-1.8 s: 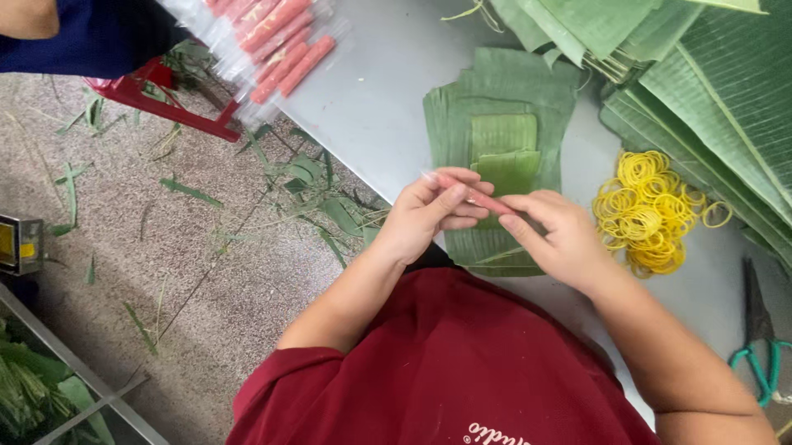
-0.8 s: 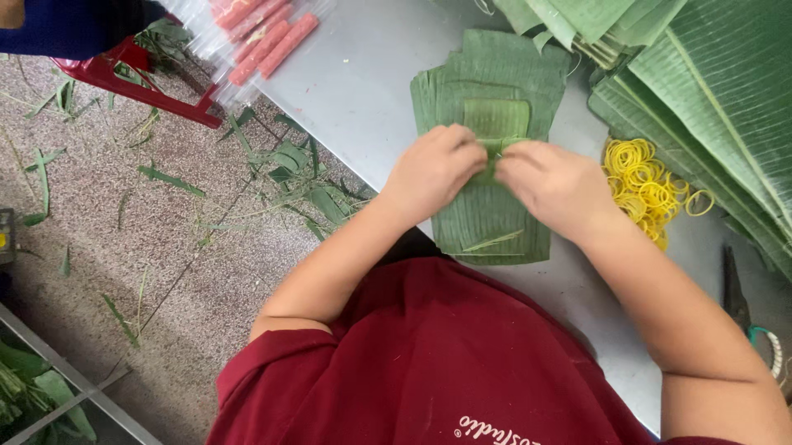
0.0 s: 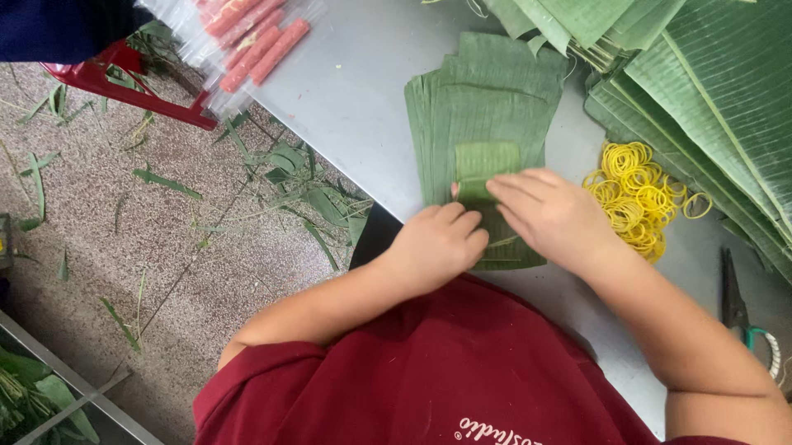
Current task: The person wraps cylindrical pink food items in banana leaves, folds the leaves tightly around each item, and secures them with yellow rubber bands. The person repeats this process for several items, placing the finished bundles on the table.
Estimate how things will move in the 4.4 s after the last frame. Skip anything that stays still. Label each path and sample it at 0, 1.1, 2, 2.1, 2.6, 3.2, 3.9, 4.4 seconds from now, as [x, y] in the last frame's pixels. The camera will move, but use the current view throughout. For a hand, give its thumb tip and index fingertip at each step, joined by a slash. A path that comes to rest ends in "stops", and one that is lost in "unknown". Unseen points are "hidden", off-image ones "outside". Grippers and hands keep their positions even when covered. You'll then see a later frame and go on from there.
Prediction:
small light green leaf pieces: [485, 171] [491, 154] hidden hidden hidden hidden hidden hidden
dark green banana leaf wrapper: [480, 208] [485, 172] [501, 121] [499, 133] [486, 166] [508, 189] [512, 226] [501, 229]
left hand: [476, 249]/[472, 243] [477, 187]/[473, 169] [491, 137]/[501, 95] [490, 156]/[487, 112] [489, 188]/[492, 152] [483, 242]/[501, 135] [480, 214]/[519, 181] [485, 275]/[502, 185]
right hand: [501, 207]/[491, 182] [492, 189]/[491, 166] [506, 144]/[513, 109] [514, 165]/[515, 118] [490, 227]/[487, 183] [508, 232]/[528, 154] [492, 222]/[496, 205] [513, 187]/[498, 173]

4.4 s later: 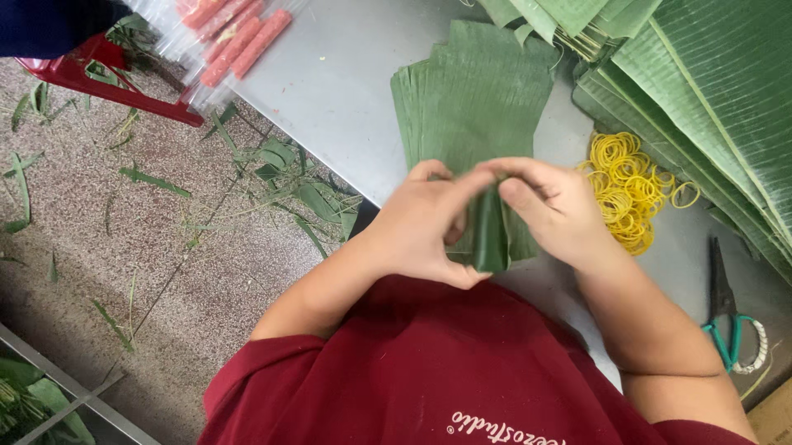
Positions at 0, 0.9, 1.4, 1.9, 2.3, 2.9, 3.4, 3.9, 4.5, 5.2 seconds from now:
dark green banana leaf wrapper: [490, 229] [494, 216] [491, 221] [502, 205] [481, 152] [434, 139] [430, 203] [437, 153] [454, 194] [476, 222]
yellow rubber band: hidden hidden hidden [640, 149] [511, 160] [422, 173] [356, 183] stops
yellow rubber band: hidden hidden hidden hidden hidden [667, 169] [467, 175] [443, 174] [449, 204] [466, 221]
left hand: [476, 274]/[490, 184] [490, 262]/[491, 170] [484, 269]/[493, 171] [492, 254]/[503, 154] [460, 192]/[492, 115] [404, 174]/[455, 104] [404, 252]/[447, 153] [455, 200]/[428, 104] [483, 227]/[420, 149] [457, 273]/[491, 168]
right hand: [502, 186]/[487, 171] [596, 145]/[607, 135] [653, 164]/[653, 163] [650, 156]/[656, 155] [527, 163]/[531, 155] [691, 172]/[690, 182] [485, 185]/[482, 175] [485, 240]/[483, 237] [528, 173]/[497, 129] [521, 163]/[490, 155]

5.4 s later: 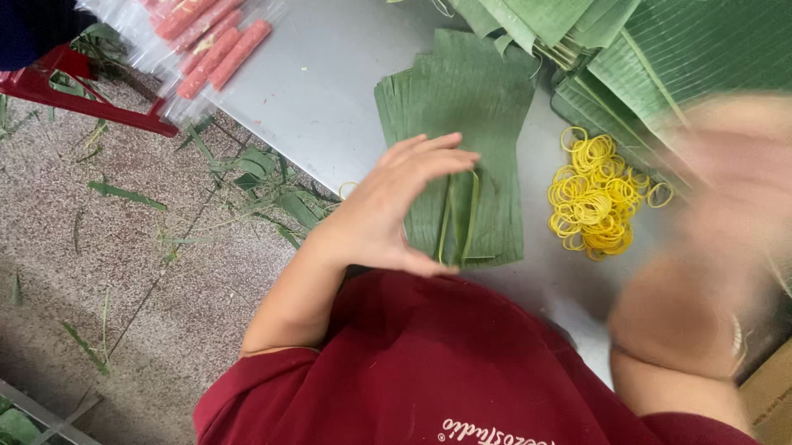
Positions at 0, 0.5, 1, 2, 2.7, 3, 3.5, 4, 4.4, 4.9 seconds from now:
dark green banana leaf wrapper: [458, 218] [461, 173] [427, 172] [351, 98] stops
yellow rubber band: [471, 216] [460, 175] [423, 148] [353, 96] stops
large light green banana leaf: outside outside outside outside [681, 21] [673, 53] [560, 65] [694, 33] [464, 67] [533, 59]
light green leaf strip: hidden hidden hidden hidden hidden hidden [391, 53] [200, 80] hidden hidden
left hand: [454, 272]/[472, 160] [456, 220]/[467, 130] [430, 220]/[431, 131] [371, 191]/[357, 170] [416, 203]/[409, 191] [518, 129]/[538, 130] [432, 97]/[452, 89] [218, 58]/[244, 37] [417, 95]/[427, 64] [320, 106]/[338, 94]
right hand: [554, 158]/[546, 140] [539, 190]/[534, 166] [526, 175]/[523, 148] outside [676, 79]/[650, 105] [638, 129]/[617, 136] [607, 88]/[588, 108] [752, 59]/[716, 61] [524, 141]/[524, 124] [547, 114]/[518, 115]

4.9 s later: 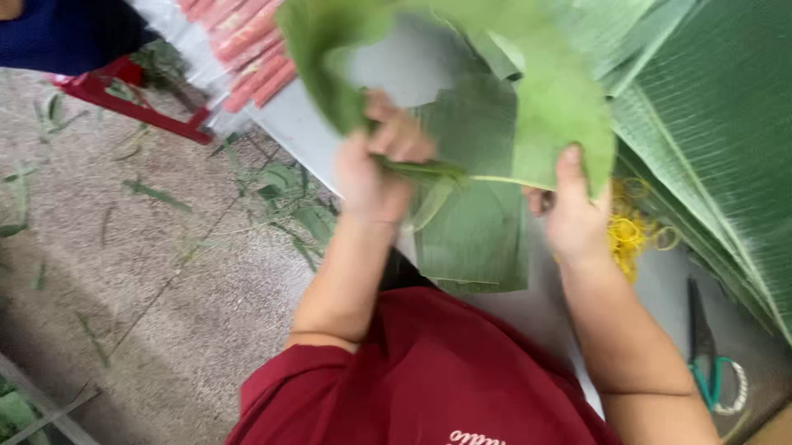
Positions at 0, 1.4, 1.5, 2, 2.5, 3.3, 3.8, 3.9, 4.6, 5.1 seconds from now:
pink sausage in plastic sleeve: [254, 80] [254, 80] [254, 80] [254, 80] [341, 130] [482, 211] [485, 203] [485, 206] [505, 209] hidden
pink sausage in plastic sleeve: [276, 82] [276, 82] [276, 82] [276, 82] [309, 63] [289, 99] stops
large light green banana leaf: [557, 99] [587, 41] stops
small light green leaf pieces: [340, 87] [498, 279] [501, 270] [499, 190] [492, 189] [494, 184] [494, 184] [494, 184] [511, 179] [509, 162]
left hand: [359, 124]/[376, 115] [511, 278]/[517, 263] [514, 266]/[522, 250] [477, 298]/[487, 252] [310, 83]/[294, 70] [454, 202]/[458, 190] [448, 196]/[429, 203] [458, 198]/[439, 206] [470, 219]/[485, 199] [496, 207]/[500, 183]
right hand: [567, 150]/[538, 148] [515, 233]/[534, 237] [515, 247]/[515, 231] [501, 235]/[486, 214] [478, 250]/[471, 218] [507, 216]/[496, 209] [511, 208]/[511, 224] [506, 211]/[520, 214] [512, 223]/[520, 203] [512, 211]/[508, 192]

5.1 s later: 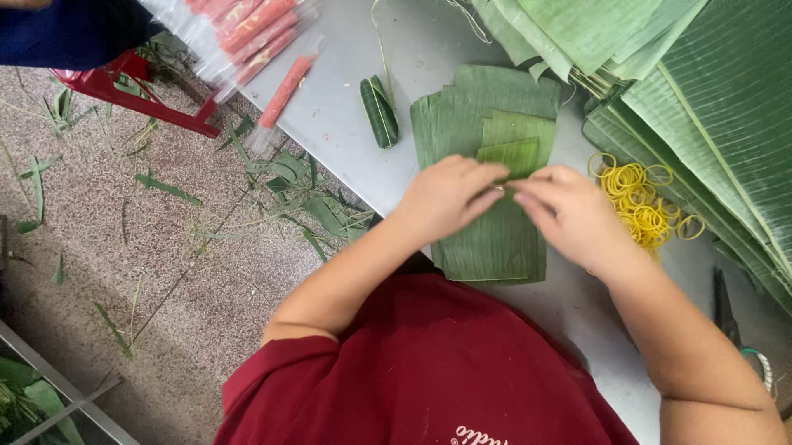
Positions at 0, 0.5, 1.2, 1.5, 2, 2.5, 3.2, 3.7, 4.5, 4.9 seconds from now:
small light green leaf pieces: [512, 151] [511, 184] [513, 170] [506, 186] [492, 198] hidden hidden hidden hidden hidden
dark green banana leaf wrapper: [485, 229] [485, 229] [485, 229] [487, 226] [488, 230] [494, 218] [494, 178] [488, 172] [487, 198] [465, 194]
left hand: [499, 198]/[503, 173] [488, 221]/[494, 204] [488, 205]/[502, 184] [476, 287]/[484, 263] [475, 243]/[493, 228] [481, 238]/[486, 220] [484, 194]/[486, 174] [478, 189]/[469, 167] [498, 211]/[502, 177] [489, 212]/[476, 169]
right hand: [516, 202]/[511, 183] [509, 229]/[513, 205] [516, 210]/[509, 189] [514, 219]/[511, 195] [501, 262]/[500, 225] [499, 244]/[498, 214] [503, 194]/[508, 169] [514, 199]/[499, 174] [522, 188]/[507, 155] [479, 250]/[474, 217]

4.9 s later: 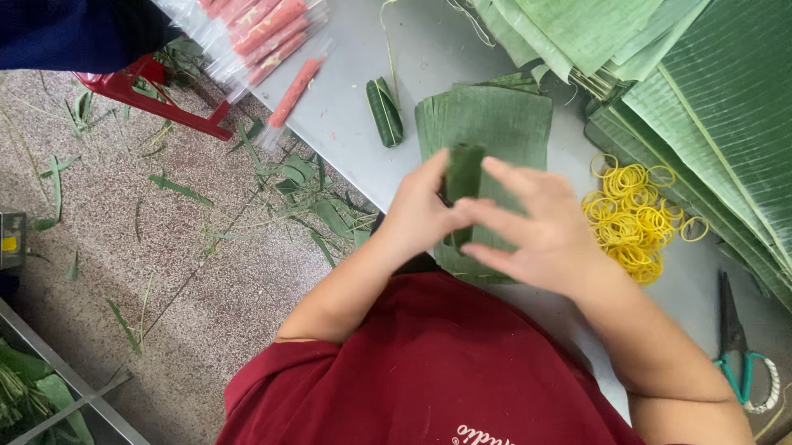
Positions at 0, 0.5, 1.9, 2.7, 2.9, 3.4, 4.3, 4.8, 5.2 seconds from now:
dark green banana leaf wrapper: [463, 188] [477, 196] [507, 223] [453, 221] [455, 220] [517, 191] [491, 246] [507, 249] [496, 239]
left hand: [487, 206]/[474, 165] [484, 229]/[483, 155] [482, 213]/[520, 220] [438, 142]/[470, 135] [418, 138]/[474, 124] [496, 238]/[497, 162] [486, 254]/[505, 203] [487, 242]/[517, 233] [483, 276]/[496, 182]
right hand: [477, 244]/[472, 210] [467, 244]/[472, 200] [495, 220]/[492, 206] [476, 219]/[478, 182] [455, 257]/[452, 208] [516, 240]/[522, 179] [478, 262]/[475, 225] [474, 254]/[480, 226] [515, 195]/[500, 190]

